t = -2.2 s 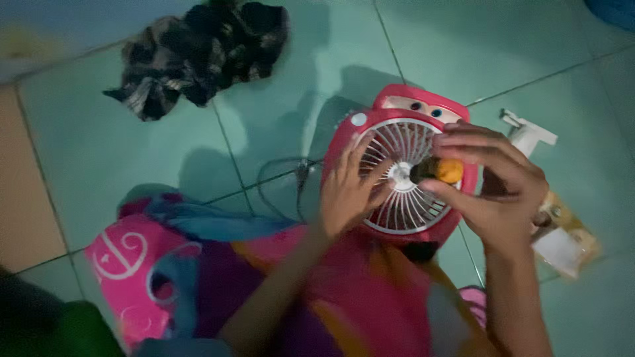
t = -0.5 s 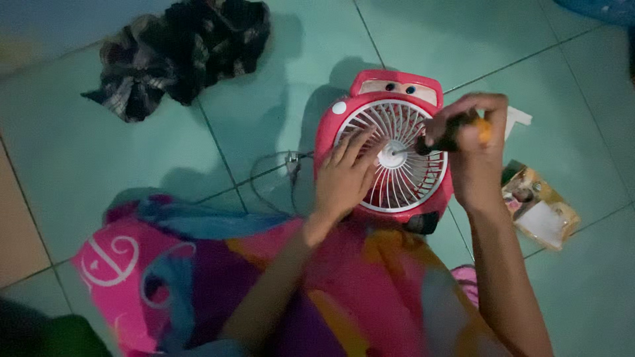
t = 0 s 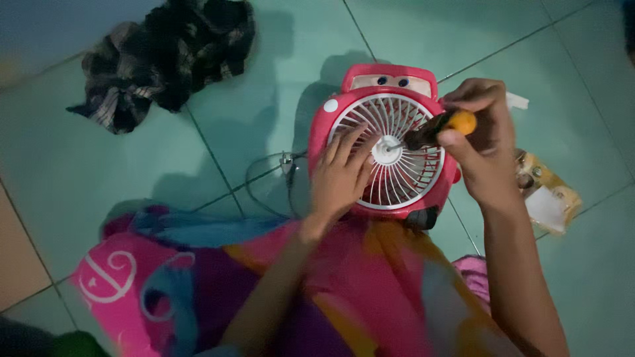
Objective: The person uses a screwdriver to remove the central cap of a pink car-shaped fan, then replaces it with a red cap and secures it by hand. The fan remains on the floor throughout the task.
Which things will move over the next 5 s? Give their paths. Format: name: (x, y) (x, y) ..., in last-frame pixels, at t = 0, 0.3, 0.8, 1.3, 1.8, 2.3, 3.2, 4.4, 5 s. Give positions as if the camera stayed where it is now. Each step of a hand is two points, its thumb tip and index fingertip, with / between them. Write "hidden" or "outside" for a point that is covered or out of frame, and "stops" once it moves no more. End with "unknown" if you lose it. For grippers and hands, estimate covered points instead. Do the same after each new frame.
screwdriver with black and orange handle: (439, 131) (445, 137) (445, 140) (428, 126) (430, 137) (421, 124) (447, 137) (439, 119) (456, 122)
right hand: (439, 134)/(459, 114) (432, 128)/(454, 122) (431, 131)/(442, 126) (427, 133)/(443, 108) (404, 129)/(414, 122) (440, 131)/(415, 94) (421, 128)/(429, 120) (470, 105)/(438, 92) (446, 95)/(480, 90)

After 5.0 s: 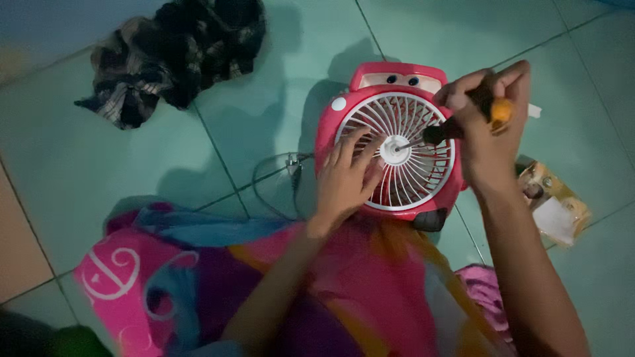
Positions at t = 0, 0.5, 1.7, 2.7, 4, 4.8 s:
screwdriver with black and orange handle: (464, 123) (435, 129) (423, 126) (452, 118) (429, 111) (429, 121)
left hand: (380, 168)/(380, 136) (379, 165)/(378, 135) (374, 164)/(376, 134) (380, 84)/(361, 49) (342, 117)/(313, 96) (377, 93)/(364, 60)
right hand: (455, 96)/(489, 91) (433, 127)/(432, 113) (427, 127)/(442, 106) (447, 85)/(444, 115) (420, 108)/(425, 97) (403, 105)/(418, 117)

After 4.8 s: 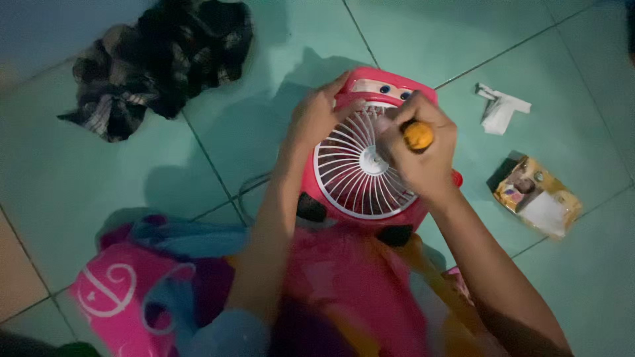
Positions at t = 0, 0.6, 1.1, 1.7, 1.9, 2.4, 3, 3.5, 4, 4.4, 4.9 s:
screwdriver with black and orange handle: (410, 140) (431, 146) (414, 156) (419, 140) (403, 133) (414, 124) (419, 138) (404, 138) (391, 138) (406, 147) (420, 120)
pink car-shaped fan: (373, 156) (372, 156) (359, 164) (359, 153) (355, 147) (363, 150) (360, 152) (354, 151) (354, 141) (356, 143) (357, 149)
left hand: (362, 104)/(348, 70) (325, 127)/(296, 105) (306, 167)/(272, 156) (304, 163)/(268, 148) (304, 129)/(280, 107) (339, 102)/(326, 85) (311, 174)/(280, 164) (309, 184)/(276, 175) (316, 97)/(309, 75) (314, 103)/(301, 80) (316, 185)/(280, 171)
right hand: (383, 123)/(399, 135) (412, 113)/(425, 134) (401, 120)/(408, 139) (423, 133)/(439, 93) (398, 135)/(409, 104) (389, 96)/(404, 109) (403, 101)/(414, 119) (378, 124)/(404, 101) (356, 133)/(375, 115) (376, 122)/(391, 137) (403, 86)/(413, 106)

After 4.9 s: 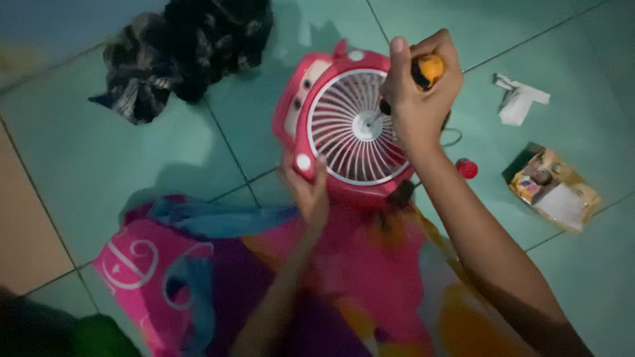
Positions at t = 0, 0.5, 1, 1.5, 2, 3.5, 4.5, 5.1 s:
screwdriver with black and orange handle: (417, 79) (413, 94) (385, 102) (393, 100) (368, 86) (412, 93) (394, 98) (389, 105)
left hand: (323, 159)/(289, 147) (345, 181)/(303, 178) (306, 145)/(274, 133) (309, 94)/(288, 85) (326, 83)/(324, 58) (305, 129)/(288, 129) (343, 118)/(338, 103) (338, 150)/(332, 133)
right hand: (399, 46)/(410, 67) (397, 53)/(407, 77) (367, 115)/(377, 81) (356, 104)/(365, 95) (326, 94)/(346, 93) (382, 99)/(423, 74) (389, 112)/(387, 89) (367, 116)/(396, 91)

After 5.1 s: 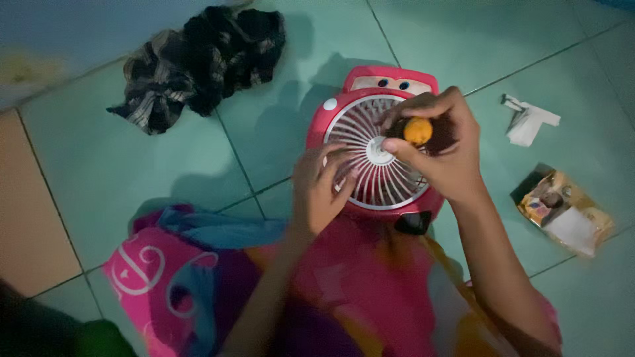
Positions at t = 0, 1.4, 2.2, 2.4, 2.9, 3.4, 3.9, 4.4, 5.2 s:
screwdriver with black and orange handle: (408, 134) (435, 172) (470, 168) (482, 164) (518, 147) (434, 131) (416, 134) (413, 131) (415, 125)
left hand: (354, 172)/(348, 155) (343, 165)/(329, 142) (379, 183)/(351, 144) (342, 161)/(311, 137) (373, 174)/(369, 146) (372, 174)/(370, 145) (378, 159)/(375, 147) stops
right hand: (386, 144)/(415, 121) (410, 171)/(422, 124) (446, 159)/(456, 152) (466, 168)/(481, 144) (495, 147)/(541, 127) (416, 135)/(455, 114) (386, 129)/(420, 104) (380, 128)/(393, 116) (393, 115)/(434, 103)

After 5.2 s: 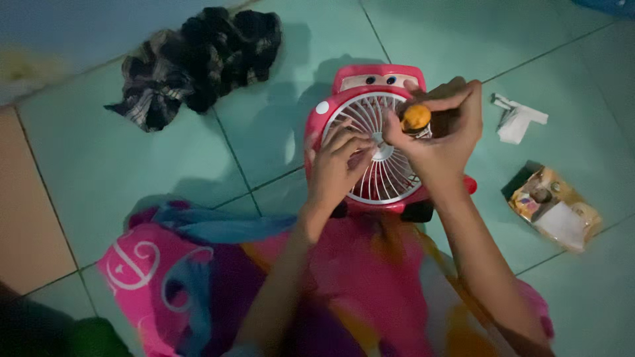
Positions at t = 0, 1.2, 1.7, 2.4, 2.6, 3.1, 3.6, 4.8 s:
screwdriver with black and orange handle: (410, 122) (410, 116) (397, 126) (433, 106) (413, 140) (418, 118) (417, 114) (402, 140)
right hand: (389, 113)/(429, 101) (390, 107)/(431, 104) (383, 139)/(400, 91) (417, 101)/(456, 94) (385, 133)/(413, 100) (402, 120)/(443, 94) (386, 109)/(425, 86) (390, 112)/(404, 108)

